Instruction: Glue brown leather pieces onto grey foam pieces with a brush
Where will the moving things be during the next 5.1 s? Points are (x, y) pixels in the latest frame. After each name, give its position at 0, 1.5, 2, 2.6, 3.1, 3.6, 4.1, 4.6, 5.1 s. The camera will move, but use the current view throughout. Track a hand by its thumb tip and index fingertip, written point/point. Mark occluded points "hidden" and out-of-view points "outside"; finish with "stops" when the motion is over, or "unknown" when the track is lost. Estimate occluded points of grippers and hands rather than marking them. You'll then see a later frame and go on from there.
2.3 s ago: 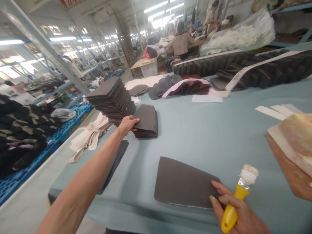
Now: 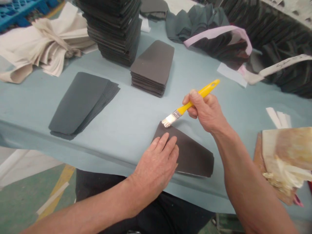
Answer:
yellow-handled glue brush: (190, 104) (201, 105) (221, 118) (245, 133) (221, 120) (189, 96) (272, 132) (222, 213) (163, 220)
left hand: (177, 160)/(176, 146) (175, 159)/(177, 145) (174, 159)/(178, 145) (174, 159)/(180, 145) (175, 159)/(179, 145) (176, 160)/(178, 145) (172, 153)/(177, 145) (168, 149)/(173, 147) (165, 147)/(172, 148)
right hand: (192, 89)/(184, 105) (185, 102)/(189, 116) unknown

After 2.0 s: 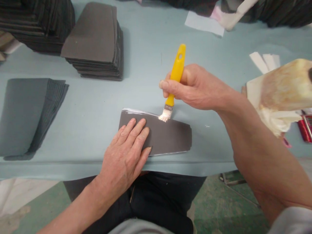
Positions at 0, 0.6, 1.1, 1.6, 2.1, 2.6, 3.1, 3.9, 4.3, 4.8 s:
yellow-handled glue brush: (178, 85) (211, 95) (179, 87) (130, 70) (185, 82) (174, 198) (125, 216) (151, 207) (183, 208) (217, 198)
left hand: (146, 146)/(149, 130) (147, 146)/(149, 129) (147, 146)/(149, 130) (148, 147)/(149, 130) (141, 142)/(148, 130) (135, 139)/(144, 134) (130, 137)/(143, 136) (132, 136)/(143, 131) stops

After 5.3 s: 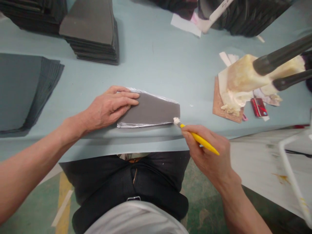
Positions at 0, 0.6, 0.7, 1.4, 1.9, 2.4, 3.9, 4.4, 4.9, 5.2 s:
yellow-handled glue brush: (196, 136) (185, 141) (176, 143) (147, 147) (122, 150) (146, 145) (205, 133) (207, 135) (141, 149) (127, 150)
right hand: (184, 132)/(183, 132) (174, 135)/(172, 136) (165, 137)/(163, 138) (136, 140)/(135, 143) (111, 143)/(109, 146) (137, 139)/(134, 141) (195, 128)/(191, 128) (194, 128)/(191, 130) (132, 142)/(131, 146) (117, 143)/(114, 144)

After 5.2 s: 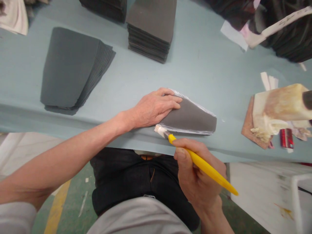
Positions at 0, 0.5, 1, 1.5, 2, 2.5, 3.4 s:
yellow-handled glue brush: (194, 158) (199, 155) (198, 153) (237, 170) (244, 163) (250, 155) (206, 82)
grey foam piece: (187, 116) (187, 116) (187, 116) (187, 116) (187, 110) (162, 100) (160, 99)
left hand: (173, 110)/(180, 111) (172, 110)/(180, 111) (173, 110)/(180, 111) (172, 110)/(179, 109) (163, 107)/(168, 104) (133, 98)/(136, 97) (126, 96)/(131, 95)
right hand: (179, 146)/(175, 147) (183, 145)/(178, 144) (184, 143)/(179, 142) (222, 157)/(213, 154) unknown

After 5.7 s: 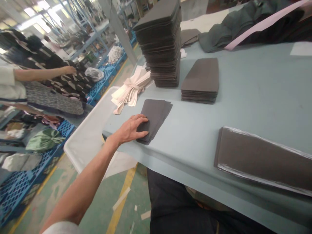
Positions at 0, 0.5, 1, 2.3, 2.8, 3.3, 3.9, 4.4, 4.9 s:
brown leather piece: (153, 117) (150, 109) (179, 131) hidden outside (284, 157) (294, 161) (289, 164) (293, 159)
left hand: (147, 132)/(148, 122) (141, 113)/(142, 115) (174, 130)/(172, 125) outside/(296, 169) (276, 157)/(255, 153) unknown

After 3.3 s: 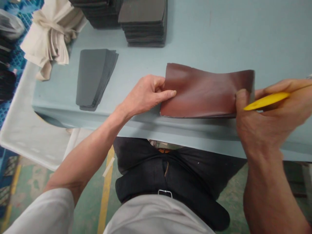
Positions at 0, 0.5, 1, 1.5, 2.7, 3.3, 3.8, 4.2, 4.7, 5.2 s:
yellow-handled glue brush: (278, 98) (274, 105) (275, 106) (276, 107) (275, 102) (281, 102) (287, 103) (288, 99) (283, 97) (280, 95)
brown leather piece: (207, 94) (211, 95) (203, 95) (210, 93) (204, 93) (200, 92) (199, 92) (199, 92) (196, 92) (193, 92)
right hand: (233, 96)/(264, 97) (240, 102)/(262, 99) unknown

